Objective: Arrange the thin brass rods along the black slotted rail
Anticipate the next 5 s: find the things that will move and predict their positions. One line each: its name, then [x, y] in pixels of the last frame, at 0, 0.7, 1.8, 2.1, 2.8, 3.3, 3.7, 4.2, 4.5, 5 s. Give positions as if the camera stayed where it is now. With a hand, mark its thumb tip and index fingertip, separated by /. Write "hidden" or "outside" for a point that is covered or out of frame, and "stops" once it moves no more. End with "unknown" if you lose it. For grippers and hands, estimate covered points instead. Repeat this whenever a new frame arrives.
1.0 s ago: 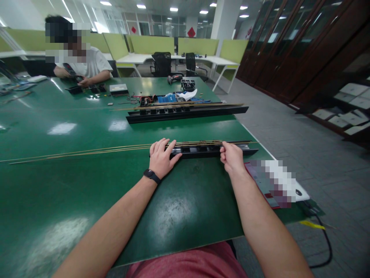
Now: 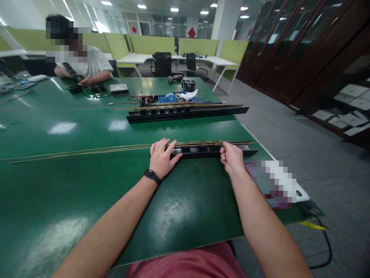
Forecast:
left hand: [180, 154]/[176, 142] [180, 154]/[176, 143] [180, 155]/[176, 143] [184, 159]/[185, 147] [181, 155]/[179, 145] [188, 162]/[189, 151] [199, 177]/[196, 170] [198, 173]/[196, 168] [199, 170]/[196, 164] [190, 163]/[191, 153]

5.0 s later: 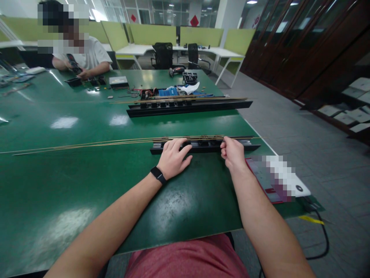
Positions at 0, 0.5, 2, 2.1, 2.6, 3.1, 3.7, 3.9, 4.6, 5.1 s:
left hand: [191, 156]/[191, 147] [192, 155]/[191, 140] [201, 159]/[200, 140] [201, 159]/[200, 139] [200, 158]/[200, 139] [196, 156]/[196, 138] [183, 147]/[178, 134] stops
right hand: [223, 138]/[226, 143] [226, 133]/[230, 137] [175, 171]/[178, 166] [175, 171]/[179, 167] [175, 172]/[180, 167] [193, 149]/[196, 150] [226, 136]/[225, 141] [226, 135]/[225, 140] [230, 136]/[230, 140] [227, 134]/[227, 139]

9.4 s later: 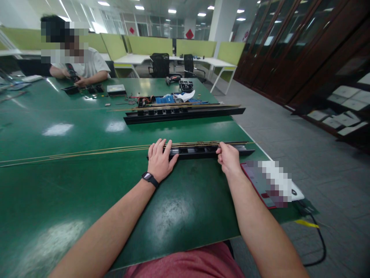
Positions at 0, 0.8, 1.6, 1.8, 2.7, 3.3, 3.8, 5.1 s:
left hand: [176, 155]/[172, 142] [176, 155]/[172, 141] [176, 155]/[171, 142] [176, 155]/[171, 142] [175, 155]/[171, 142] [176, 155]/[171, 141] [184, 159]/[179, 141] [185, 155]/[179, 140]
right hand: [219, 142]/[221, 148] [219, 143]/[220, 147] [219, 143]/[221, 147] [220, 143]/[221, 147] [228, 143]/[226, 145] [220, 143]/[220, 146] stops

